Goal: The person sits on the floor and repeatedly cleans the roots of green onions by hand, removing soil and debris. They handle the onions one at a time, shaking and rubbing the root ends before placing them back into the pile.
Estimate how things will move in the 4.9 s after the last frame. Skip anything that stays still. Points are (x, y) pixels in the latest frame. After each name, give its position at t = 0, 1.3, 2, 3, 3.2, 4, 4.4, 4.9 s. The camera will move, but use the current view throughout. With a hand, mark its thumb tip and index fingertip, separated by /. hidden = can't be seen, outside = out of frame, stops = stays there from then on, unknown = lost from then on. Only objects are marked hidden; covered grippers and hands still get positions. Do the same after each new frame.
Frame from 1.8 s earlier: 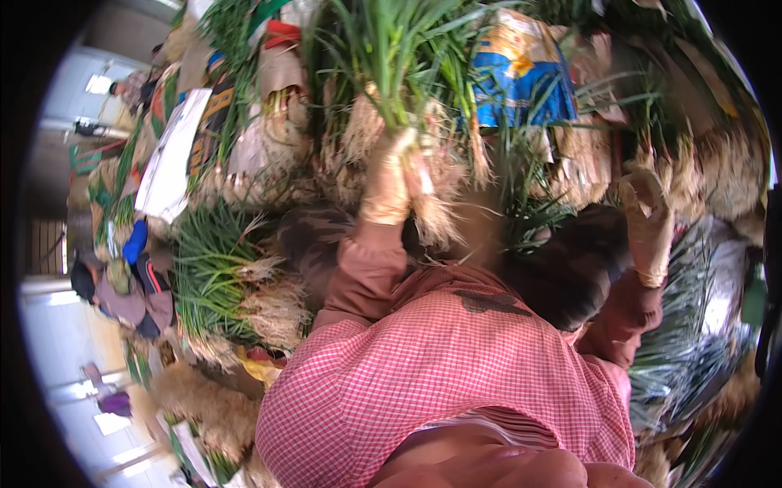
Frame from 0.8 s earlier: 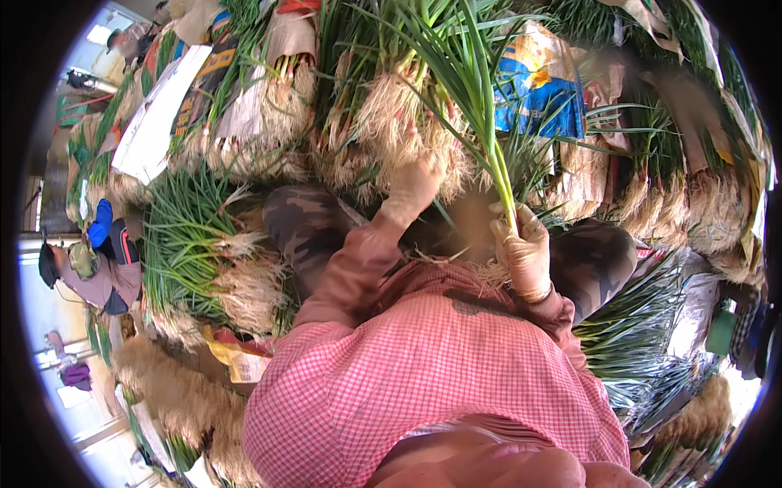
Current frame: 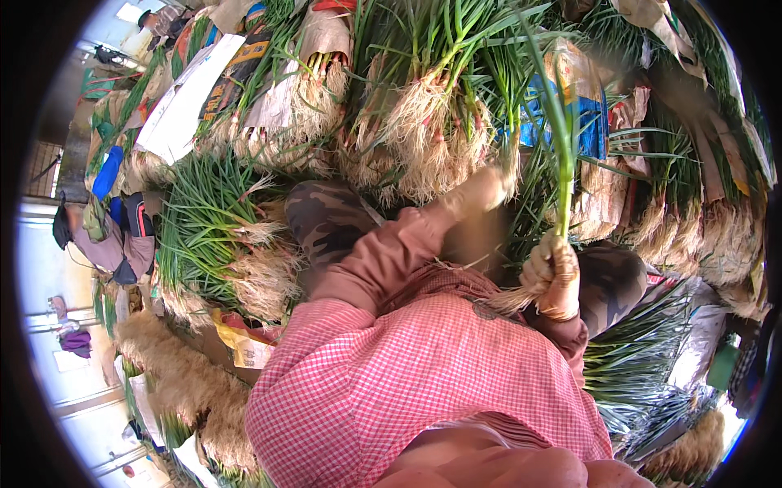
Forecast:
bunch of green onions: (565, 183) (527, 179) (541, 174) (534, 193) (561, 199) (533, 189) (542, 198) (624, 200)
left hand: (519, 183)/(513, 204) (517, 179)/(525, 182) (447, 87)/(443, 91) (516, 187)/(523, 198) (521, 221)/(516, 223) (514, 180)/(506, 188) (513, 202)/(512, 211) (482, 189)/(471, 182)
right hand: (563, 238)/(549, 254) (510, 216)/(502, 226) (525, 214)/(520, 217) (522, 233)/(514, 230) (543, 242)/(537, 229) (511, 224)/(508, 218) (522, 230)/(519, 228) (606, 253)/(596, 235)

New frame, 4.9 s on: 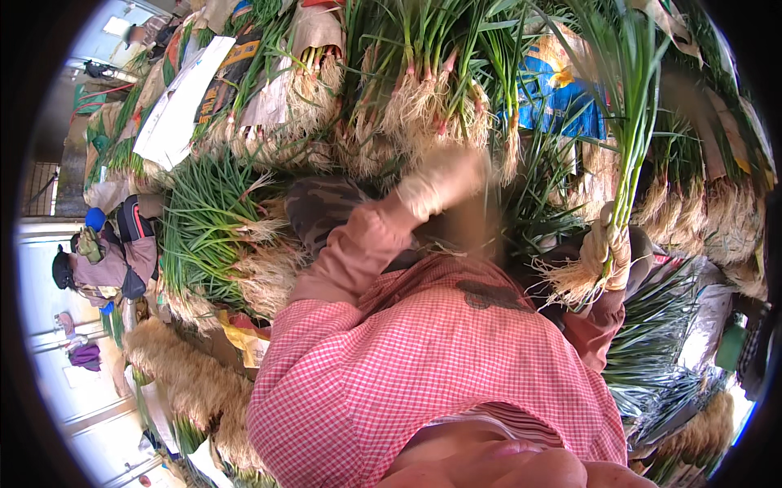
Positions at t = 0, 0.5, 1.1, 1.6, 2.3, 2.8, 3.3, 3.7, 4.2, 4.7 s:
bunch of green onions: (628, 177) (564, 172) (539, 183) (537, 165) (546, 153) (545, 162) (541, 180) (583, 175) (543, 177) (537, 180)
single green onion: hidden (426, 74) (503, 166) (317, 132) hidden hidden hidden hidden hidden hidden
left hand: (484, 173)/(473, 166) (426, 88)/(452, 102) (503, 178)/(509, 187) (314, 146)/(325, 149) (412, 48)/(396, 47) (526, 176)/(521, 174) (493, 184)/(488, 184) (496, 159)/(479, 143) (521, 190)/(510, 187) (509, 193)/(516, 197)
right hand: (613, 231)/(602, 214) (554, 204)/(549, 204) (520, 215)/(518, 212) (524, 202)/(513, 196) (545, 192)/(528, 193) (532, 194)/(525, 195) (530, 213)/(521, 212) (565, 220)/(555, 195) (521, 209)/(520, 208) (517, 227)/(517, 221)

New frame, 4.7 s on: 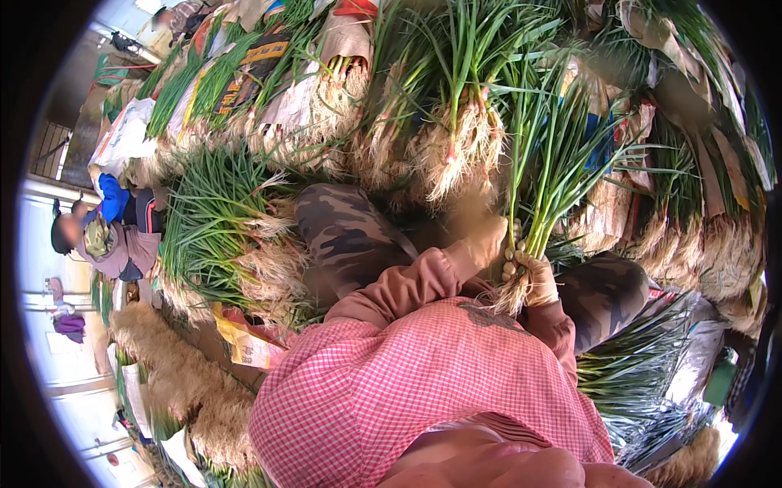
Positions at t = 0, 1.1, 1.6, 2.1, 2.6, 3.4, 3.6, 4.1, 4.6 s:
bunch of green onions: (541, 207) (545, 207) (577, 195) (549, 185) (548, 194) (552, 209) (555, 207) (622, 197) (554, 206)
left hand: (513, 219)/(520, 223) (515, 240)/(509, 238) (499, 97)/(477, 97) (515, 194)/(505, 196) (507, 198)/(510, 207) (524, 216)/(526, 212) (522, 208)/(529, 215) (490, 187)/(476, 180) (507, 175)/(496, 183)
right hand: (519, 251)/(519, 245) (523, 249)/(520, 247) (555, 241)/(542, 232) (515, 231)/(517, 221) (518, 242)/(517, 228) (525, 240)/(524, 229) (540, 249)/(532, 236) (602, 254)/(589, 231) (525, 245)/(522, 239)

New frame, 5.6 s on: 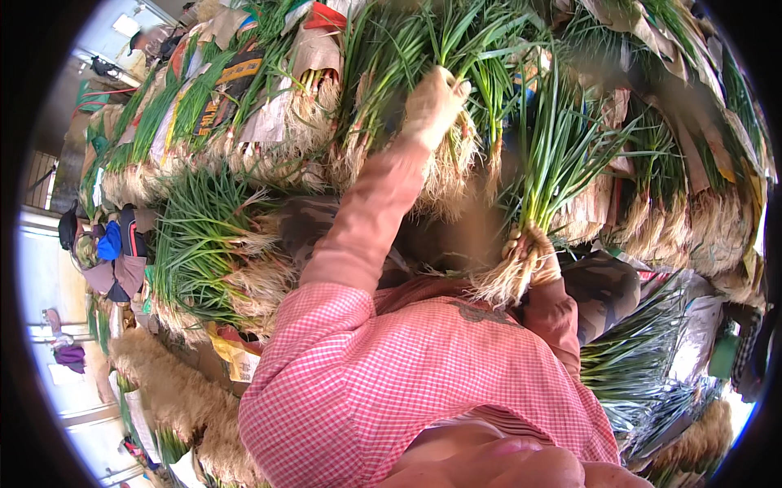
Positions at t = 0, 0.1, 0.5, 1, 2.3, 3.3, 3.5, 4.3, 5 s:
bunch of green onions: (539, 195) (538, 197) (532, 200) (536, 197) (555, 195) (539, 216) (546, 214) (565, 199) (554, 210)
left hand: (470, 95)/(451, 94) (461, 81)/(440, 80) (454, 91)/(436, 85) (501, 193)/(500, 195) (503, 107)/(488, 104) (510, 208)/(520, 224) (520, 218)/(527, 229) (499, 120)/(487, 123) (521, 196)/(527, 204)
right hand: (530, 227)/(520, 225) (517, 230)/(513, 232) (512, 237)/(504, 226) (517, 234)/(513, 228) (548, 243)/(530, 219) (532, 257)/(526, 243) (541, 268)/(538, 254) (558, 241)/(541, 217) (546, 248)/(527, 236)

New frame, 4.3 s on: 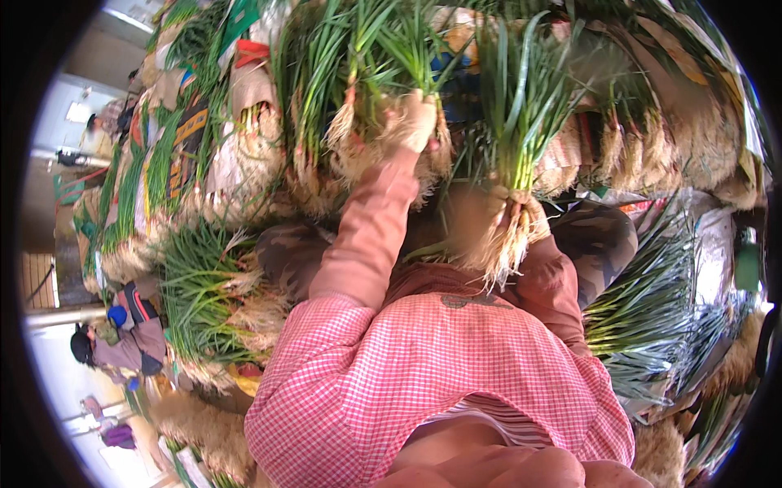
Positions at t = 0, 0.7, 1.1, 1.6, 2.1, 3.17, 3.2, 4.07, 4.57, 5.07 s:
bunch of green onions: (517, 152) (510, 167) (522, 171) (511, 169) (500, 169) (500, 169) (500, 169) (502, 164) (492, 153) (522, 152)
left hand: (430, 95)/(421, 102) (473, 164)/(483, 169) (487, 182)/(477, 192) (447, 125)/(440, 130) (462, 169)/(472, 185) (463, 171)/(453, 175) (471, 175)/(462, 181) (460, 164)/(476, 182) (469, 157)/(447, 142) (451, 200)/(445, 200)
right hand: (522, 199)/(497, 179) (512, 209)/(489, 203) (533, 220)/(507, 203) (507, 205)/(488, 192) (506, 209)/(482, 198) (497, 210)/(483, 200) (495, 212)/(483, 201) (510, 211)/(487, 199) (485, 208)/(468, 200) (521, 208)/(504, 195)

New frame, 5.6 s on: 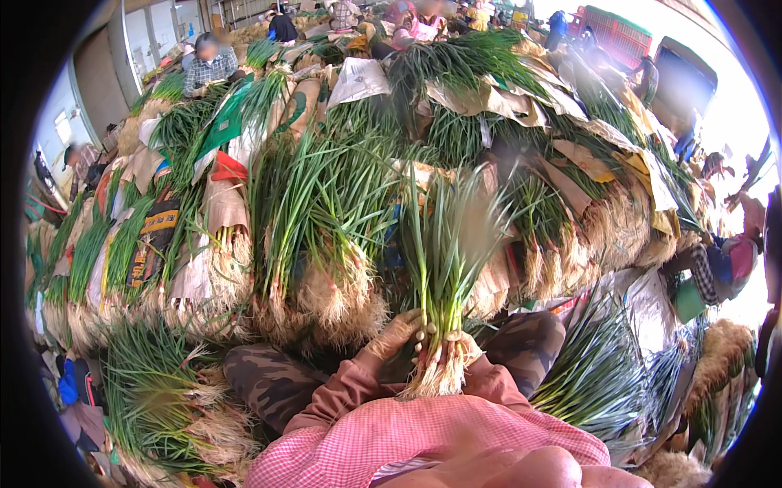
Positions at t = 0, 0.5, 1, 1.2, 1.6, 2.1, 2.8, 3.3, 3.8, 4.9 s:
bunch of green onions: (445, 299) (463, 295) (446, 295) (448, 293) (459, 304) (445, 315) (449, 289) (445, 294) (453, 299) (440, 307)
handful of green onions: (281, 250) (281, 250) (287, 226) (305, 209) (316, 231) (340, 246) hidden hidden hidden hidden
single green onion: hidden hidden hidden hidden hidden hidden (297, 249) (172, 391) hidden hidden
left hand: (425, 320)/(432, 320) (410, 347)/(400, 352) (300, 243)/(285, 234) (305, 214)/(304, 232) (319, 241)/(327, 244) (416, 318)/(414, 326) (295, 273)/(292, 272) (176, 374)/(169, 382) (347, 255)/(342, 251) (418, 326)/(409, 337)
right hand: (449, 336)/(430, 331) (466, 333)/(447, 323) (461, 326)/(435, 315) (463, 323)/(436, 313) (468, 328)/(443, 318) (449, 344)/(430, 335) (459, 319)/(435, 307) (460, 322)/(436, 309) (464, 328)/(440, 316) (458, 331)/(429, 318)

